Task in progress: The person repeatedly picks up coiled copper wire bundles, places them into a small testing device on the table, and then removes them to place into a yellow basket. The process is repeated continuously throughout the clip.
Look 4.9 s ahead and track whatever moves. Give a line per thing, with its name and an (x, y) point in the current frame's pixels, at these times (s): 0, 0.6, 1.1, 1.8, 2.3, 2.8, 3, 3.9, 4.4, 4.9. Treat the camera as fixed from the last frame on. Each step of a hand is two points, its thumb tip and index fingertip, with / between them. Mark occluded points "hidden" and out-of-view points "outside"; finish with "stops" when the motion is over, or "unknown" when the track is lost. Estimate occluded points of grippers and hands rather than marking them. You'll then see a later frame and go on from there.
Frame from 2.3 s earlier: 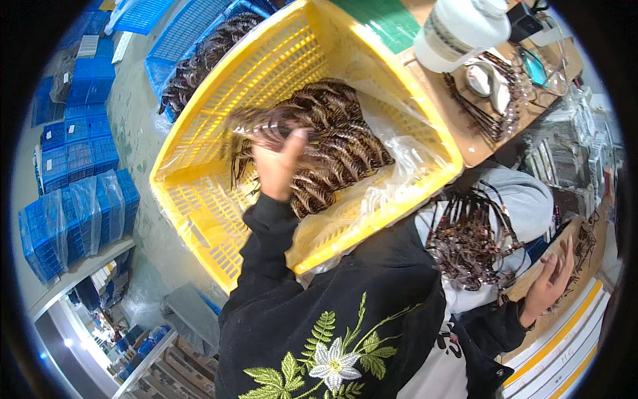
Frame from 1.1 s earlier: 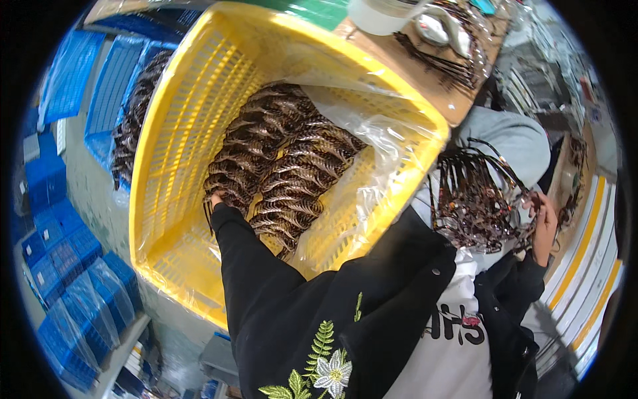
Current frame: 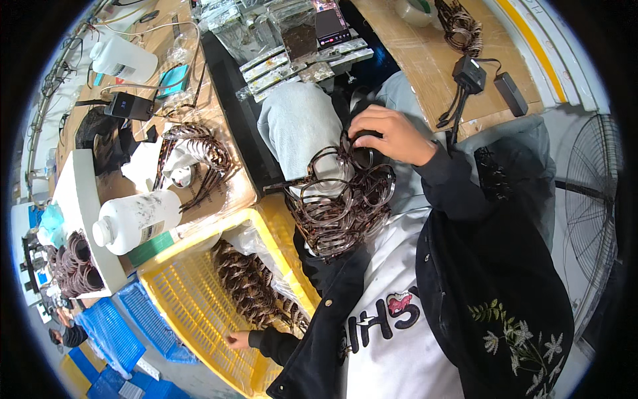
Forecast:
stack of tortoiseshell eyeglass frames: hidden hidden hidden hidden hidden hidden hidden (235, 45) (184, 165) (191, 156)
tortoiseshell eyeglass frame: (345, 160) (440, 86) outside (259, 105) (162, 136) (183, 136) (181, 138) hidden hidden hidden
tortoiseshell eyeglass frame: hidden hidden hidden hidden (353, 134) outside outside (256, 49) hidden hidden
tortoiseshell eyeglass frame: hidden hidden hidden hidden hidden hidden hidden hidden (345, 110) outside
left hand: (217, 332)/(215, 335) (288, 204)/(264, 177) (277, 168)/(272, 163) (323, 104)/(247, 50) (155, 166)/(146, 128) (175, 158)/(164, 124) (172, 160)/(165, 128) (295, 60)/(241, 23) (174, 168)/(163, 149) (196, 161)/(179, 139)
right hand: (360, 143)/(355, 134) (455, 68)/(446, 59) outside (306, 95)/(298, 78) (361, 112)/(357, 109) outside outside (312, 77)/(303, 61) (353, 82)/(351, 83) outside

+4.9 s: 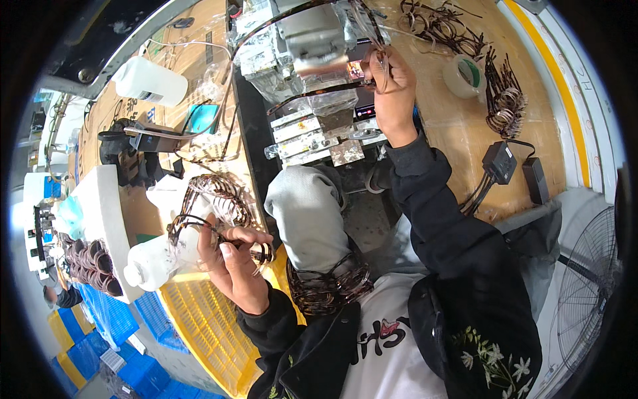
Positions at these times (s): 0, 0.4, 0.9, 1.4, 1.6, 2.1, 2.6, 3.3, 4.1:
pile of tortoiseshell eyeglass frames: (329, 285) (329, 285) (330, 293) (334, 293) (334, 288) (317, 239) (328, 252) stops
stack of tortoiseshell eyeglass frames: (219, 239) (235, 224) (217, 300) (298, 309) (296, 301) (278, 273) (237, 293) (208, 244) (213, 177)
tortoiseshell eyeglass frame: (367, 50) (396, 102) hidden hidden hidden hidden hidden hidden hidden
tortoiseshell eyeglass frame: hidden hidden hidden hidden hidden hidden (318, 213) (368, 44) (351, 148)
left hand: (224, 249)/(207, 216) (173, 252)/(222, 171) (264, 290)/(213, 268) (335, 309)/(303, 301) (325, 300)/(291, 292) (318, 277)/(276, 259) (276, 280)/(243, 269) (215, 278)/(197, 215) (147, 214)/(231, 135)
right hand: (372, 55)/(361, 56) (395, 101)/(381, 93) (351, 281)/(346, 243) (366, 303)/(356, 267) (370, 290)/(354, 258) (334, 218)/(329, 166) (341, 195)/(345, 186) (378, 50)/(365, 61) (402, 138)/(388, 119)

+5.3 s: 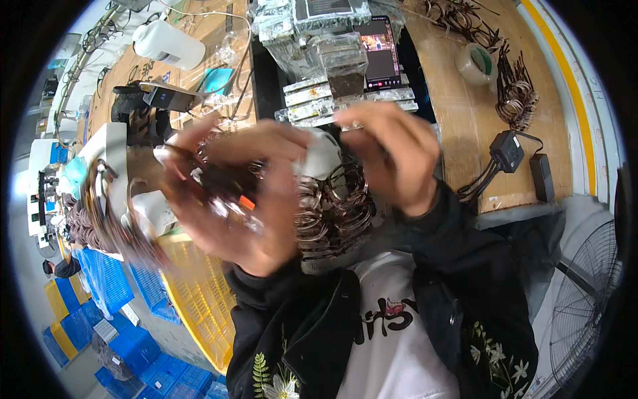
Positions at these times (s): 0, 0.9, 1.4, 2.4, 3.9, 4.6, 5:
stack of tortoiseshell eyeglass frames: (204, 195) (210, 149) (227, 139) (212, 143) (230, 133) (214, 137) (223, 127)
tortoiseshell eyeglass frame: hidden hidden hidden (331, 196) (369, 134) hidden hidden
tortoiseshell eyeglass frame: hidden hidden hidden hidden hidden (330, 197) (440, 123)
left hand: (289, 167)/(206, 125) (241, 135)/(218, 120) (224, 122)/(233, 101) (249, 123)/(204, 101) (152, 153)/(233, 90) (244, 113)/(203, 106) (271, 119)/(247, 110)
right hand: (348, 139)/(351, 121) (388, 30)/(379, 30) (395, 43)/(384, 40) (371, 224)/(381, 216) (385, 81)/(385, 63) (360, 196)/(362, 181) (455, 85)/(444, 77)

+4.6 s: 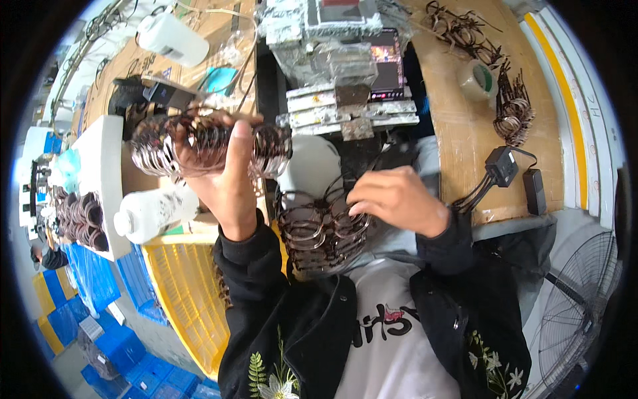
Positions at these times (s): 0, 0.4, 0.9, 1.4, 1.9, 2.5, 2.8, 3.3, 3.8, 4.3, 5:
stack of tortoiseshell eyeglass frames: (211, 146) (219, 134) (210, 162) (224, 190) (194, 273) (226, 326) (247, 320) (252, 308) hidden hidden hidden
tortoiseshell eyeglass frame: (324, 211) (439, 144) (387, 34) (367, 187) hidden hidden hidden hidden hidden hidden hidden
tortoiseshell eyeglass frame: hidden hidden hidden hidden hidden hidden hidden hidden hidden (301, 223) (435, 56)
left hand: (243, 123)/(201, 112) (268, 129)/(245, 119) (241, 149)/(201, 129) (154, 214)/(215, 141) (248, 343)/(231, 222) (233, 309)/(231, 313) (248, 302)/(250, 305) (248, 302)/(253, 301) (246, 309)/(248, 311) (201, 311)/(197, 308) (276, 211)/(267, 204)
right hand: (354, 211)/(356, 197) (457, 108)/(446, 99) (399, 42)/(382, 42) (414, 135)/(404, 121) (296, 236)/(274, 205) (337, 156)/(327, 129) (373, 125)/(367, 102) (396, 122)/(392, 107) (359, 175)/(346, 164) (328, 209)/(329, 200) (427, 67)/(410, 63)

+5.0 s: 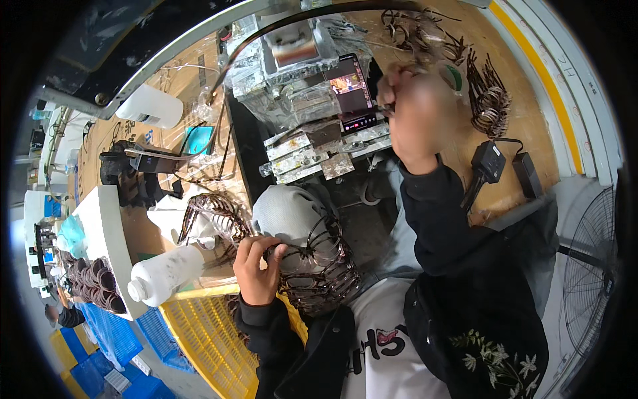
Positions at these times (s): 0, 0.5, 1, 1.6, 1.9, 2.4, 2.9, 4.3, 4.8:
stack of tortoiseshell eyeglass frames: hidden hidden hidden hidden hidden (217, 214) (186, 240) (184, 259) (208, 241)
tortoiseshell eyeglass frame: (404, 65) (345, 61) (195, 254) (197, 247) (202, 232) hidden hidden hidden hidden
tortoiseshell eyeglass frame: hidden hidden hidden (355, 62) (353, 60) (247, 204) hidden hidden hidden
tortoiseshell eyeglass frame: hidden hidden hidden hidden hidden hidden (309, 222) (367, 186) (350, 57)
left hand: (285, 244)/(275, 239) (261, 216)/(255, 211) (243, 246)/(213, 192) (201, 248)/(194, 216) (188, 267)/(208, 208) (276, 208)/(221, 175) (206, 233)/(182, 208) (206, 244)/(169, 221) (230, 233)/(196, 207)
right hand: (398, 77)/(382, 77) (351, 71)/(340, 70) (306, 197)/(298, 179) (363, 73)/(358, 72) (362, 67)/(349, 63) (303, 189)/(299, 176) (383, 113)/(370, 120) (379, 158)/(374, 154) (359, 61)/(348, 60)

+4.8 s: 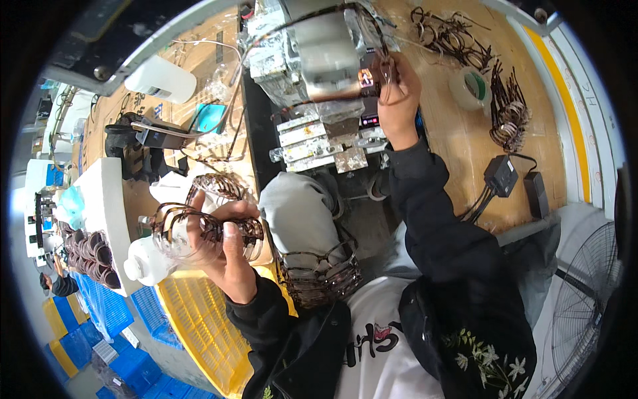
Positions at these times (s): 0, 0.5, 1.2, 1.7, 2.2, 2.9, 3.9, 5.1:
stack of tortoiseshell eyeglass frames: (207, 231) (244, 213) (191, 246) (224, 230) (217, 245) (144, 251) (237, 227) (207, 258)
tortoiseshell eyeglass frame: (375, 55) (287, 215) hidden hidden hidden hidden hidden hidden
tortoiseshell eyeglass frame: hidden hidden (430, 77) (377, 62) hidden hidden hidden hidden
tortoiseshell eyeglass frame: hidden hidden hidden hidden hidden (357, 219) (437, 131) hidden
left hand: (231, 225)/(198, 195) (301, 249)/(241, 172) (212, 236)/(175, 215) (189, 246)/(209, 194) (291, 225)/(229, 194) (175, 212)/(136, 204) (173, 241)/(226, 194) (219, 258)/(184, 225)
right hand: (383, 60)/(372, 57) (337, 186)/(331, 180) (418, 93)/(405, 85) (392, 79)/(379, 74) (343, 237)/(333, 215) (378, 188)/(366, 186) (409, 110)/(390, 105) (382, 70)/(376, 63)

